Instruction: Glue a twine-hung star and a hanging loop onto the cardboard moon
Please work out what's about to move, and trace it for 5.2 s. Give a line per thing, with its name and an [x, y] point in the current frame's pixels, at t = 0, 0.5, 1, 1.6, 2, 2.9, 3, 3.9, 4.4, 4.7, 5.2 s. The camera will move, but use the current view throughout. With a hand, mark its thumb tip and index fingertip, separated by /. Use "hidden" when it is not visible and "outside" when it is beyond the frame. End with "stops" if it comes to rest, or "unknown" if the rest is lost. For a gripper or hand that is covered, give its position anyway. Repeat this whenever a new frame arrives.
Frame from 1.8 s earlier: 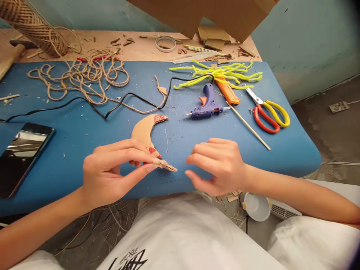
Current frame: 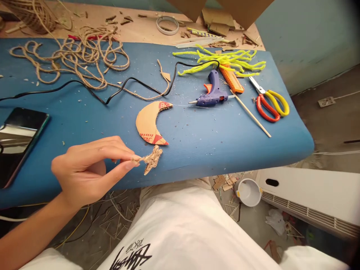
cardboard star with twine tie: [152, 160] [163, 163] [188, 159] [174, 138] [174, 133] [175, 129] stops
cardboard crescent moon: [147, 122] [147, 122] [147, 122] [147, 122] [147, 122] [149, 128] [150, 128] [152, 132] stops
left hand: [170, 162]/[161, 150] [175, 157]/[166, 152] [183, 146]/[178, 158] [178, 115]/[173, 122] [173, 109]/[169, 114] [159, 116]/[154, 108] [159, 118]/[155, 107] [153, 145]/[159, 126] [153, 144]/[158, 128] stops

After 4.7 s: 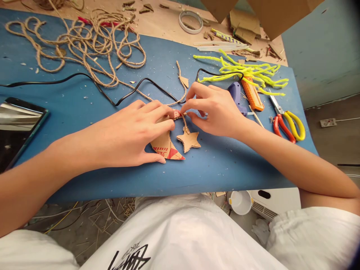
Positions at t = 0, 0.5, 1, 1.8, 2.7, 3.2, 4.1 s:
purple hot glue gun: [237, 100] [237, 100] [237, 100] [229, 109] [218, 89] [215, 92] [215, 93]
left hand: [162, 155]/[169, 137] [162, 155]/[168, 139] [163, 155]/[167, 140] [173, 133]/[171, 113] [167, 137]/[174, 107] [168, 138]/[175, 97] [167, 139]/[175, 98]
right hand: [189, 115]/[181, 116] [193, 113]/[188, 118] [192, 113]/[185, 118] [240, 100]/[224, 103] [212, 104]/[216, 94] [209, 107]/[209, 93] [212, 107]/[210, 94]

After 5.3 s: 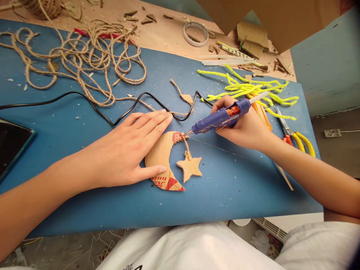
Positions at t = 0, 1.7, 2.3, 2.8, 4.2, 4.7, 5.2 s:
cardboard crescent moon: [158, 157] [158, 157] [158, 157] [158, 157] [158, 157] [158, 157] [164, 162]
purple hot glue gun: [223, 117] [237, 112] [227, 126] [236, 121] stops
left hand: [166, 163]/[175, 119] [167, 163]/[174, 119] [168, 147]/[170, 107] [170, 148]/[171, 113] [171, 172]/[175, 126] [172, 167]/[177, 124] [177, 167]/[179, 158]
right hand: [219, 130]/[215, 116] [222, 125]/[224, 113] [239, 123]/[223, 121] [242, 113]/[230, 116] unknown

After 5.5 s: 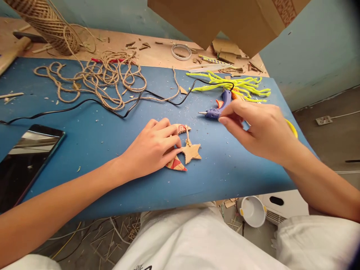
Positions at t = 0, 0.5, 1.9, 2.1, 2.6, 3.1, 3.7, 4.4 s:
long wooden stick: [262, 138] [262, 138] hidden [277, 87] [244, 120] [241, 121] [242, 116] [242, 115]
right hand: [220, 120]/[220, 124] [199, 145]/[200, 146] unknown

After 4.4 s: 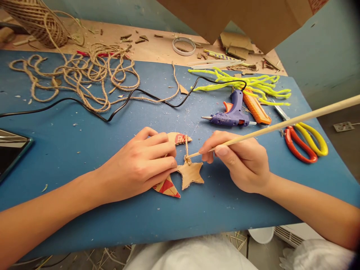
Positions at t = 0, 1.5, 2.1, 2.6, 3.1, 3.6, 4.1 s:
cardboard crescent moon: [165, 168] [156, 162] stops
long wooden stick: [271, 128] hidden hidden outside [311, 93] [293, 109] hidden
left hand: [174, 162]/[171, 171] [183, 158]/[174, 166] [125, 101]/[114, 132] unknown
right hand: [214, 147]/[209, 166] [226, 166]/[219, 165] [290, 100]/[259, 113] [339, 86]/[336, 109] [310, 100]/[309, 112] [293, 115]/[293, 113] unknown

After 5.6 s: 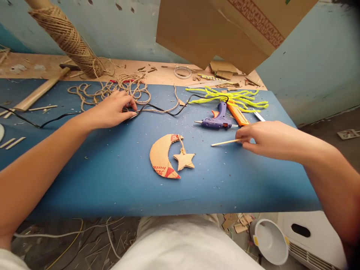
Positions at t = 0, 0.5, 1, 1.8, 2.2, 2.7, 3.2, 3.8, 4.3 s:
long wooden stick: [239, 140] [239, 147] stops
loose jute twine: [115, 92] [110, 87] [102, 81] [113, 68] [123, 80] [169, 29] [176, 33] [181, 55] [189, 58]
left hand: [137, 113]/[134, 112] [110, 58]/[105, 57] unknown
right hand: [242, 142]/[242, 143] [182, 111]/[180, 113] [182, 104]/[177, 101] unknown

